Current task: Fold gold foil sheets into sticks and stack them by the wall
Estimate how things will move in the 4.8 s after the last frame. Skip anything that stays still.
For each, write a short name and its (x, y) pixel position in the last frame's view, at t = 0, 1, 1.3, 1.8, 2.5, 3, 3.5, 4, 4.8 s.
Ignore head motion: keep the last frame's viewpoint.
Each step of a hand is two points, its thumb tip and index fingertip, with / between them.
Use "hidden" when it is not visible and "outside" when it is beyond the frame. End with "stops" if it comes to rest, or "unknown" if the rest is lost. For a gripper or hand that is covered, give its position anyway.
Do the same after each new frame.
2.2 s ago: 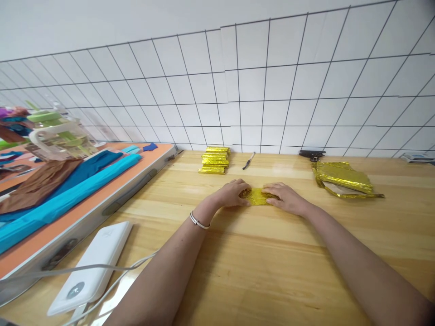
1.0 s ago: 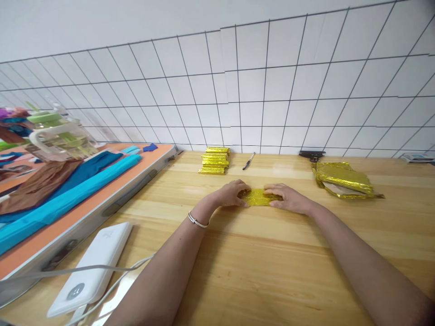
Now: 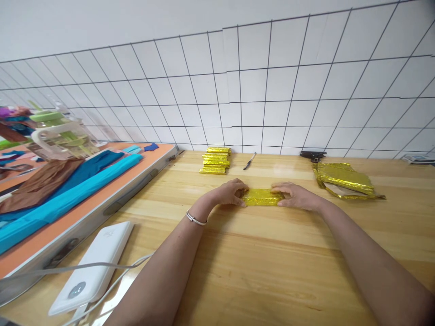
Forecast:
gold foil sheet with paper backing: (262, 197) (263, 196) (263, 196) (263, 192) (266, 203) stops
left hand: (245, 207)/(251, 189) (242, 205)/(248, 187) (246, 204)/(250, 187) (249, 190)/(248, 187) (245, 210)/(249, 208) (249, 208)/(252, 204) (249, 210)/(257, 190) (249, 209)/(256, 193) (249, 209)/(250, 203)
right hand: (279, 205)/(270, 191) (282, 197)/(275, 185) (279, 200)/(272, 186) (280, 193)/(275, 187) (287, 201)/(281, 205) (278, 207)/(272, 192) (277, 209)/(273, 197) (277, 208)/(276, 200) (278, 209)/(279, 205)

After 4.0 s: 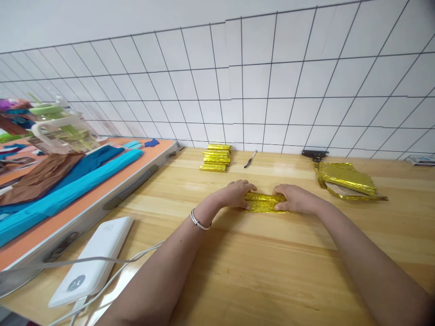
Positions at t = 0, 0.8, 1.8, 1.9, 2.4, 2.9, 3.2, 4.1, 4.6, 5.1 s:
gold foil sheet with paper backing: (265, 203) (266, 205) (265, 187) (265, 188) (263, 211) (256, 221) (259, 217) (274, 213) (275, 217) (273, 214)
left hand: (249, 207)/(256, 191) (249, 207)/(250, 201) (250, 193)/(253, 193) (251, 197)/(254, 197) (242, 223)/(248, 222) (227, 237)/(238, 224) (238, 225)/(236, 215) (255, 214)/(252, 205) (256, 215)/(253, 216) (252, 212)/(250, 213)
right hand: (277, 207)/(276, 199) (278, 208)/(279, 204) (280, 194)/(277, 194) (282, 196)/(276, 196) (292, 218)/(283, 220) (297, 239)/(288, 238) (290, 227)/(288, 230) (293, 213)/(290, 207) (292, 216)/(294, 200) (294, 213)/(294, 199)

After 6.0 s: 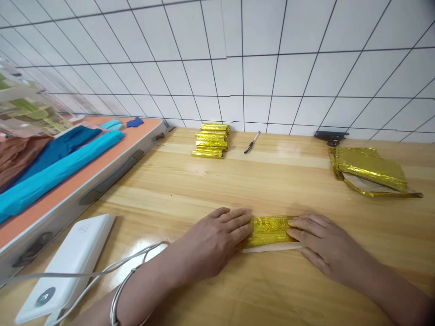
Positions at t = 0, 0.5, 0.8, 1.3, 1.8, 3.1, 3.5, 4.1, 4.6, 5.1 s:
gold foil sheet with paper backing: (271, 233) (269, 240) (271, 242) (270, 241) (266, 243) (267, 224) (267, 229) (265, 233) stops
left hand: (241, 245)/(257, 233) (259, 277)/(264, 259) (255, 262)/(261, 248) (259, 317)/(259, 246) unknown
right hand: (301, 245)/(287, 234) (291, 256)/(283, 235) (290, 256)/(278, 229) (290, 265)/(278, 227) (290, 269)/(277, 230) (299, 249)/(285, 221) (300, 249)/(286, 229) (303, 245)/(287, 231) (304, 243)/(290, 231) (305, 238)/(291, 228)

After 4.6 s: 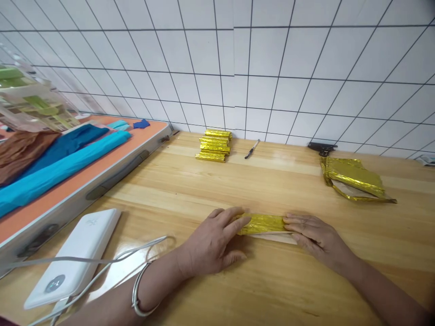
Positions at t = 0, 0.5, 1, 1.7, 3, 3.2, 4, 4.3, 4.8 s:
gold foil sheet with paper backing: (266, 226) (266, 229) (269, 227) (273, 223) (268, 223) (268, 219) stops
left hand: (244, 258)/(251, 220) (236, 245)/(251, 242) (241, 246)/(251, 241) (250, 244)/(256, 233) (242, 235)/(247, 216) (243, 243)/(245, 223) (243, 225)/(243, 220) (251, 240)/(258, 230) (261, 265)/(270, 238)
right hand: (297, 237)/(285, 227) (298, 233)/(286, 224) (300, 223)/(292, 226) (303, 213)/(301, 203) (294, 238)/(287, 236) (294, 233)/(287, 231) (286, 229)/(290, 230) (288, 227)/(291, 230) (287, 224)/(287, 226)

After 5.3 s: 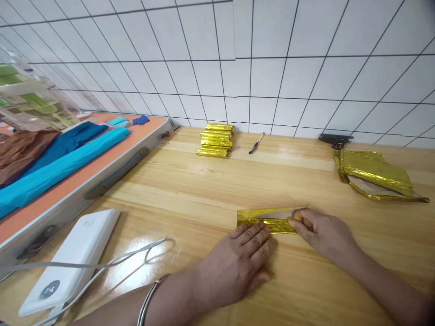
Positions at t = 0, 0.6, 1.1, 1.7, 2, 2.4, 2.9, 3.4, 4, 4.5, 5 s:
gold foil sheet with paper backing: (271, 221) (272, 222) (275, 222) (273, 223) (274, 222) (274, 222) (273, 220) (273, 217) (272, 223) (276, 224) (276, 232)
left hand: (270, 278)/(277, 243) (268, 277)/(277, 247) (269, 278)/(281, 246) (309, 295)/(295, 242) (306, 293)/(298, 242) (311, 293)/(302, 243) (316, 295)/(306, 241) (326, 312)/(307, 244) (270, 294)/(265, 239) (268, 289)/(266, 236) (248, 276)/(255, 242)
right hand: (296, 222)/(301, 228) (296, 225)/(302, 230) (304, 226)/(308, 230) (307, 224)/(305, 226) (307, 221)/(310, 230) (307, 220)/(306, 226) (306, 219)/(310, 229) (304, 226)/(309, 227) (306, 227)/(307, 225) (271, 265)/(266, 236) (304, 262)/(294, 244)

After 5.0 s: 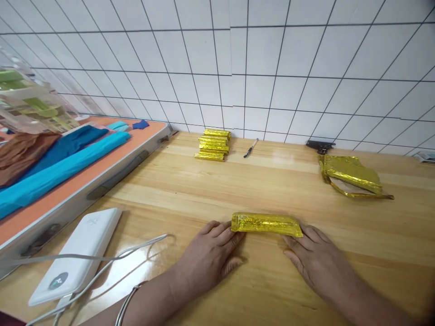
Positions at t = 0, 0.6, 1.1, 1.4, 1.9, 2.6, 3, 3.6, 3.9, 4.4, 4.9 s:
gold foil sheet with paper backing: (266, 225) (267, 226) (264, 229) (265, 222) (264, 218) (259, 216) (258, 217) (259, 218) (260, 219) (262, 218) (264, 219)
left hand: (242, 261)/(248, 233) (236, 255)/(244, 235) (234, 249)/(242, 233) (239, 232)/(249, 212) (240, 231)/(249, 225) (239, 230)/(247, 221) (237, 232)/(249, 221) (244, 243)/(250, 220) (254, 258)/(252, 220) (262, 267)/(259, 215) (254, 224)/(257, 218)
right hand: (289, 249)/(281, 235) (297, 244)/(291, 241) (306, 238)/(306, 236) (298, 232)/(308, 207) (282, 206)/(276, 199) (274, 220)/(266, 210) (273, 224)/(265, 213) (271, 239)/(269, 217) (270, 241)/(270, 217) (269, 241)/(269, 217) (280, 227)/(274, 220)

